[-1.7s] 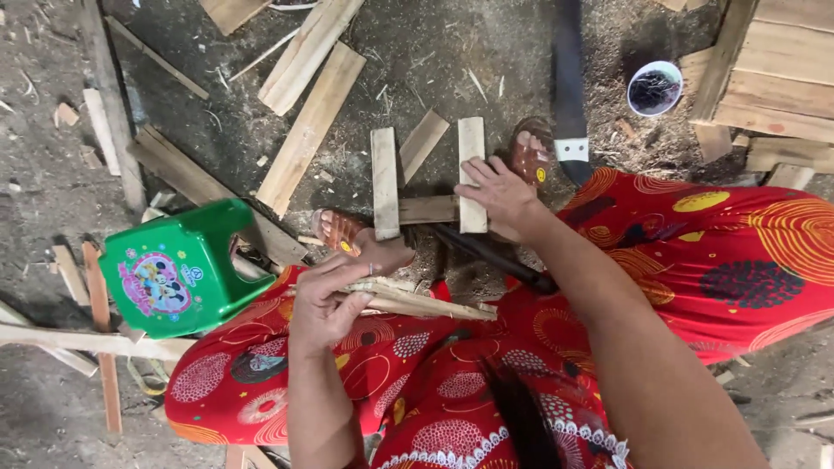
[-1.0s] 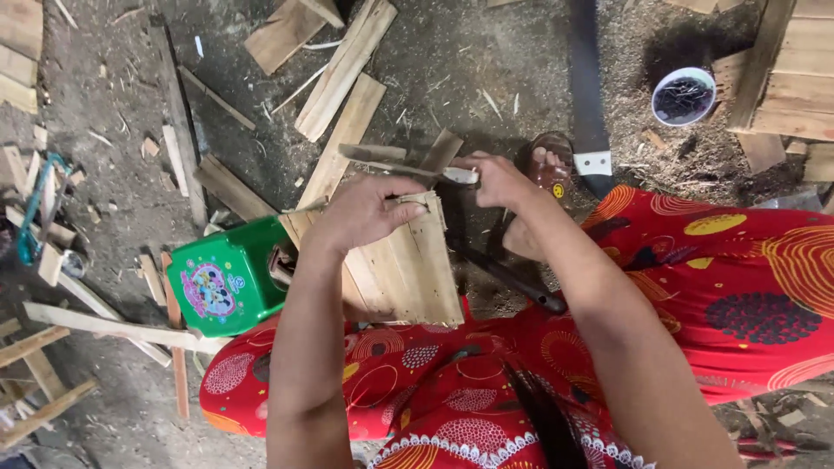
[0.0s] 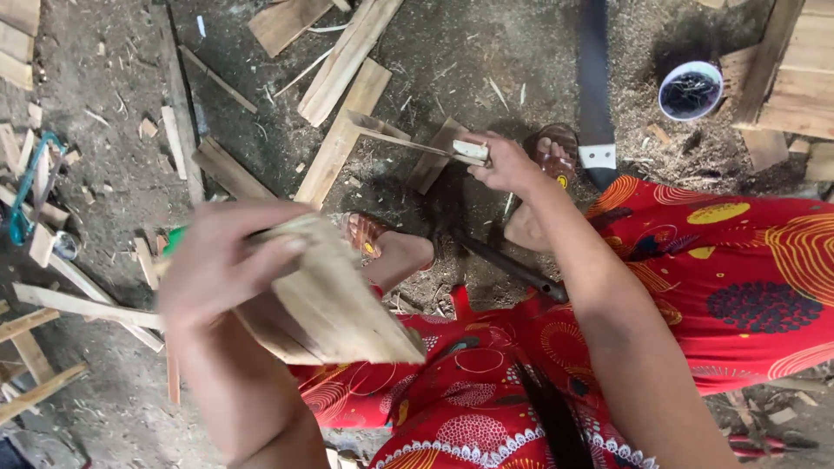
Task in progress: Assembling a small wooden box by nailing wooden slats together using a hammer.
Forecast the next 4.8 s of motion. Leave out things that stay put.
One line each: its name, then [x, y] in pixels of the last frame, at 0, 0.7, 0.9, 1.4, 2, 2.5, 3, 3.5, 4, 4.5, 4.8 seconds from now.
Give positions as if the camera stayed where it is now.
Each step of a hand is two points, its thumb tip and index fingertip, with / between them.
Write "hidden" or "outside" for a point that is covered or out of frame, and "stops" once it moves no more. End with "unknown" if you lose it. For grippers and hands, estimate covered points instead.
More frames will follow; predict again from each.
wooden slat panel: [319, 297] [412, 218] [415, 214] [426, 197] [431, 204] [402, 236] [345, 203] [373, 200] [378, 212] [387, 208] [390, 210]
U-shaped three-slat wooden frame: [414, 143] [406, 154] [408, 151] [420, 157] [403, 157] [449, 46] stops
black claw hammer: [495, 258] [495, 258] [495, 258] [495, 258] [495, 258] [503, 250] [510, 243] [479, 201] [485, 214] [484, 214] [479, 223]
left hand: [311, 236]/[332, 213] [460, 191]/[447, 180] [459, 190]/[448, 172] [454, 186]/[449, 160] [462, 218]/[456, 201] [432, 234]/[421, 212] [367, 217]/[348, 200] [414, 187]/[408, 174] [384, 183]/[393, 202] [450, 196]/[427, 194] [453, 199]/[432, 193]
right hand: [473, 176]/[458, 139] [467, 188]/[455, 163] [470, 185]/[458, 161] [464, 197]/[452, 160] [462, 188]/[461, 149] [452, 215]/[428, 206] [477, 256]/[468, 223] [442, 217]/[469, 180] [466, 205]/[470, 161] [469, 206]/[473, 167] [459, 215]/[468, 171]

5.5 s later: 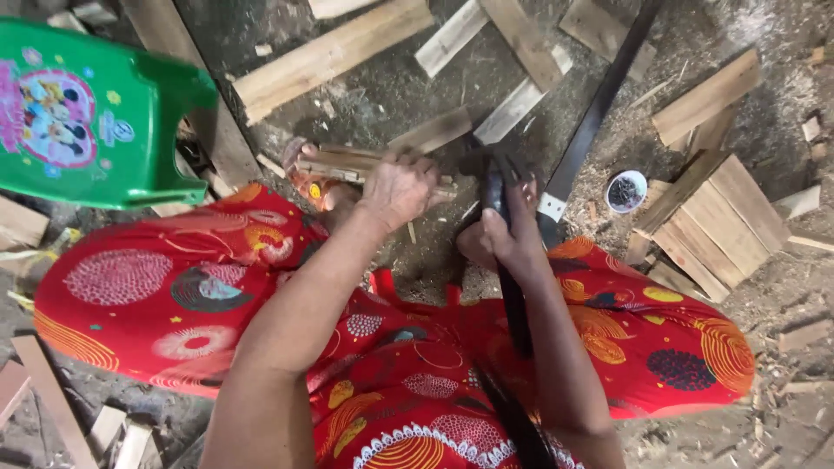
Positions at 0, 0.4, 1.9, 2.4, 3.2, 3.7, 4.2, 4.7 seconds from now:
wooden slat panel: [375, 171] [376, 167] [376, 164] [385, 173] [380, 171] [381, 172] [397, 73] [384, 92]
black claw hammer: [502, 232] [527, 231] [588, 220] [545, 229] [563, 199] [580, 211] [523, 196] [477, 205]
left hand: [447, 190]/[431, 173] [450, 194]/[430, 171] [421, 185]/[417, 167] [412, 196]/[419, 198] [407, 200]/[407, 208] [415, 189]/[415, 189] [437, 115]/[452, 93] [428, 162]/[434, 122]
right hand: [490, 214]/[500, 174] [516, 222]/[529, 189] [561, 224]/[597, 167] [511, 193]/[513, 162] [530, 168]/[539, 122] [560, 173]/[567, 131] [515, 169]/[537, 140] [463, 176]/[487, 153]

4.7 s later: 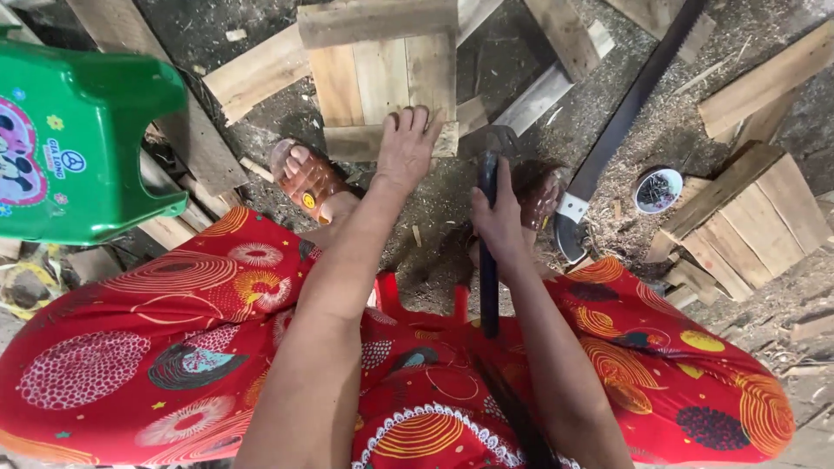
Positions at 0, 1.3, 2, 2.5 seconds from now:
wooden slat panel: [380, 78] [497, 107] stops
black claw hammer: [489, 215] [586, 195] [581, 178] [599, 174]
left hand: [433, 160]/[440, 115] [560, 101]/[553, 78] stops
right hand: [474, 188]/[502, 158] [575, 184]/[596, 165] [568, 166]/[579, 155] [580, 168]/[603, 146]

